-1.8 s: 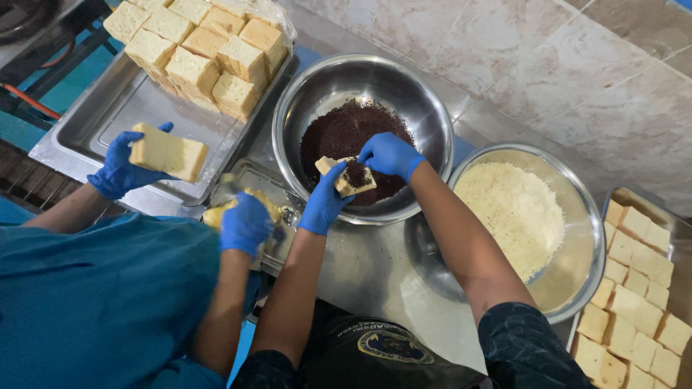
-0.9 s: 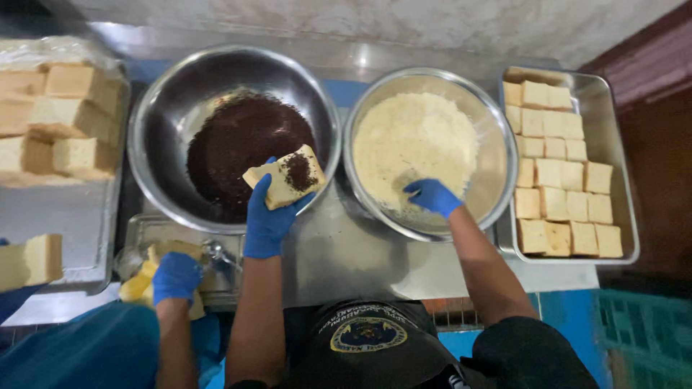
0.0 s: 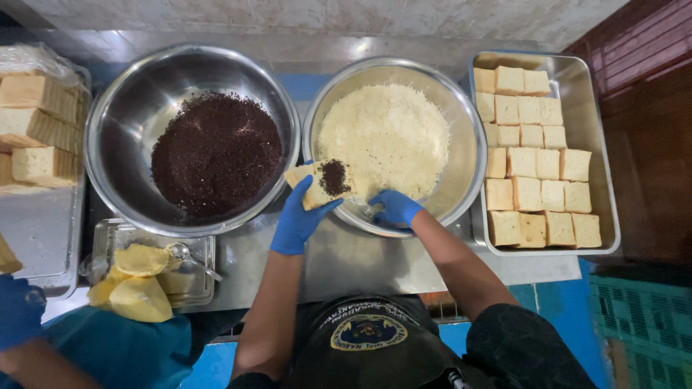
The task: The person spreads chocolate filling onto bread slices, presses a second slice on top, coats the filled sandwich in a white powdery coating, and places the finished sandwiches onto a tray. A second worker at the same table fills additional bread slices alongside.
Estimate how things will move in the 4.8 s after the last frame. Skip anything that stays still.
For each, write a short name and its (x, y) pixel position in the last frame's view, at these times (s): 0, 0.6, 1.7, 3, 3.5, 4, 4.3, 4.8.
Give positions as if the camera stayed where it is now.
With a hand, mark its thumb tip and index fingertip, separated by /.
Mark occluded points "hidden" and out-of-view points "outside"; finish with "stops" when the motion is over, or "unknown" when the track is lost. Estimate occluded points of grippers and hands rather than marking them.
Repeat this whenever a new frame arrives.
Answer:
folded white bread slice: (322, 182) (353, 176) (361, 173) (376, 176) (407, 177) (517, 139) (498, 123) (486, 133)
left hand: (308, 181)/(313, 164) (356, 187)/(349, 159) (351, 164)/(356, 152) (371, 176)/(372, 152) (415, 175)/(400, 146) (451, 166)/(433, 141) (416, 171)/(394, 153) (379, 173)/(360, 157)
right hand: (373, 218)/(367, 202) (391, 177)/(386, 172) (380, 172)/(375, 166) (404, 177)/(395, 169) (433, 176)/(418, 174) (534, 142)/(530, 135) (508, 116)/(503, 118) (490, 136)/(497, 138)

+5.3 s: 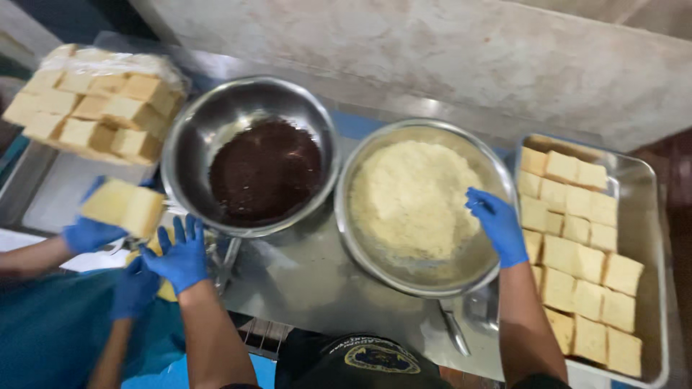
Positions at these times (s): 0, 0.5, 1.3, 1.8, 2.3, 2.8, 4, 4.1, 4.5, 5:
folded white bread slice: (122, 207) (60, 233) (59, 222) (68, 213) (126, 205) (156, 202) (123, 187) (120, 188) (129, 191) (145, 189)
left hand: (138, 243)/(158, 220) (175, 218)/(194, 194) (174, 224)/(187, 203) (171, 216)/(190, 197) (198, 201)/(220, 190) (214, 192)/(237, 182) (196, 188)/(215, 176) (195, 188)/(214, 176) (200, 188)/(219, 178) (208, 184)/(230, 172)
right hand: (474, 203)/(471, 193) (242, 225)/(239, 205) (254, 209)/(250, 200) (255, 225)/(252, 221) (258, 182)/(256, 182) (239, 182)/(233, 178) (250, 216)/(236, 210) (249, 217)/(235, 214) (254, 191)/(251, 189) (237, 187)/(230, 185)

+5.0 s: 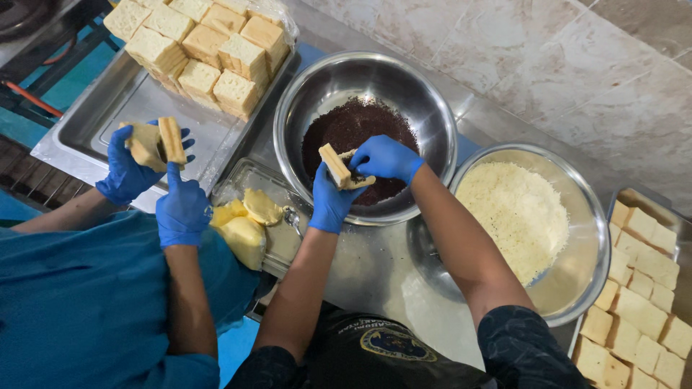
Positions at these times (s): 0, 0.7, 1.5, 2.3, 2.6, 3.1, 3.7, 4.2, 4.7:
folded white bread slice: (345, 169) (349, 170) (328, 170) (402, 197) (430, 210) (486, 234) (509, 246) stops
left hand: (324, 160)/(347, 153) (327, 161)/(345, 155) (349, 186)/(329, 160) (412, 215)/(398, 187) (437, 225)/(421, 194) (472, 226)/(476, 214) (503, 260)/(501, 227) (494, 232)/(498, 222) (495, 232)/(499, 223)
right hand: (361, 172)/(351, 168) (369, 161)/(359, 158) (480, 221)/(484, 214) (467, 266)/(461, 248) (469, 281)/(459, 262) (504, 272)/(493, 263) (528, 241)/(521, 232) (533, 250)/(525, 240) (533, 251)/(528, 241)

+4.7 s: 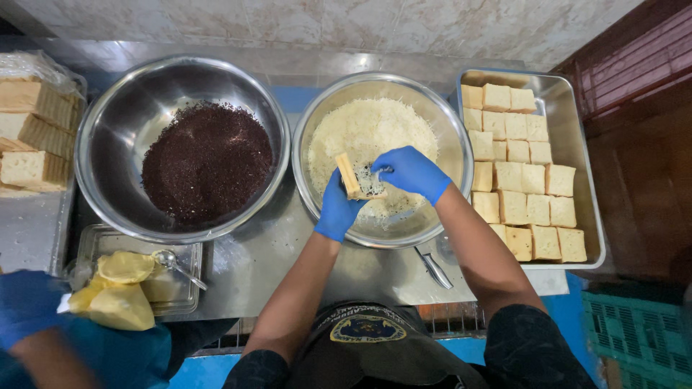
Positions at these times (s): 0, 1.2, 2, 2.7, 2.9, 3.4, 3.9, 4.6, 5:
folded white bread slice: (360, 179) (374, 186) (530, 139) (504, 147) stops
folded white bread slice: outside outside outside outside outside outside (137, 236) (187, 216) (186, 216)
left hand: (348, 176)/(353, 165) (358, 176)/(364, 163) (393, 184)/(381, 167) (369, 185)/(357, 171) (304, 190)/(296, 175) (110, 273)/(120, 245) (82, 261)/(88, 229) (157, 231)/(169, 207) (143, 220)/(159, 195)
right hand: (381, 178)/(374, 171) (397, 189)/(392, 176) (533, 135)/(529, 132) (500, 145)/(501, 144) (516, 128)/(519, 120) (394, 189)/(389, 182) (211, 231)/(200, 213) (188, 198)/(182, 185) (179, 197)/(174, 180)

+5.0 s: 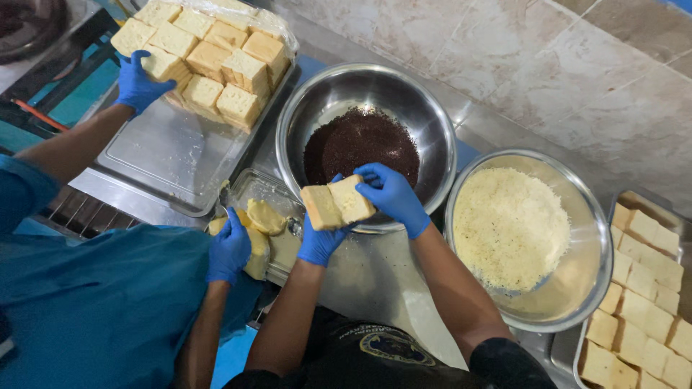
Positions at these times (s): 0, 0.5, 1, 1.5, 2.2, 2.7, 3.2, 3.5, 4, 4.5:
folded white bread slice: (337, 202) (314, 200) (319, 199) (342, 189) (347, 186) (334, 179) (333, 176) (340, 177) stops
left hand: (320, 193)/(337, 177) (291, 194)/(311, 181) (340, 211)/(322, 183) (325, 176)/(349, 171) (335, 173)/(353, 168) (327, 169)/(340, 161) (312, 163)/(332, 157) (320, 166)/(342, 161) (327, 164)/(351, 159) (364, 191)/(354, 168)
right hand: (360, 188)/(358, 171) (350, 211)/(347, 201) (345, 213)/(343, 208) (364, 173)/(359, 170) (364, 172)/(358, 168) (379, 171)/(368, 163) (355, 216)/(358, 212) (369, 179)/(363, 174) (363, 178)/(354, 171) (395, 155)/(392, 143)

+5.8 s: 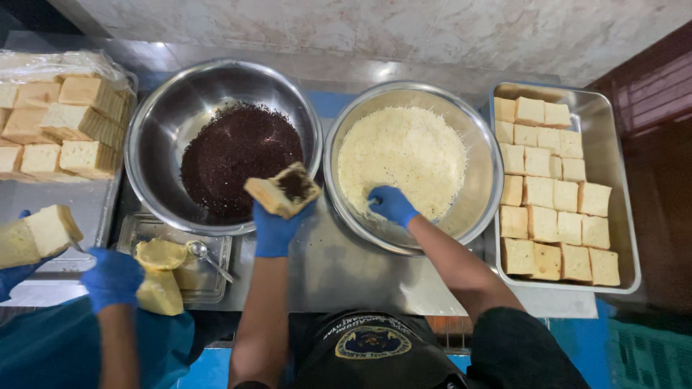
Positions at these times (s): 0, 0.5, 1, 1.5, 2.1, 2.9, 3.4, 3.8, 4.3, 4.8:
folded white bread slice: (283, 190) (383, 187) (389, 185) (393, 186) (386, 185) (464, 197) (572, 160) (556, 163) stops
left hand: (275, 182)/(290, 171) (367, 174)/(387, 170) (375, 172)/(393, 165) (376, 170)/(396, 167) (382, 180)/(388, 165) (460, 182)/(444, 165) (413, 180)/(403, 168) (409, 179)/(397, 168) (385, 183)/(375, 172) (376, 188)/(366, 177)
right hand: (368, 205)/(367, 197) (402, 177)/(398, 167) (411, 179)/(406, 173) (411, 179)/(401, 173) (430, 179)/(424, 165) (468, 197)/(468, 183) (583, 154)/(580, 151) (569, 158)/(557, 158) (566, 158)/(563, 156) (559, 163)/(550, 156)

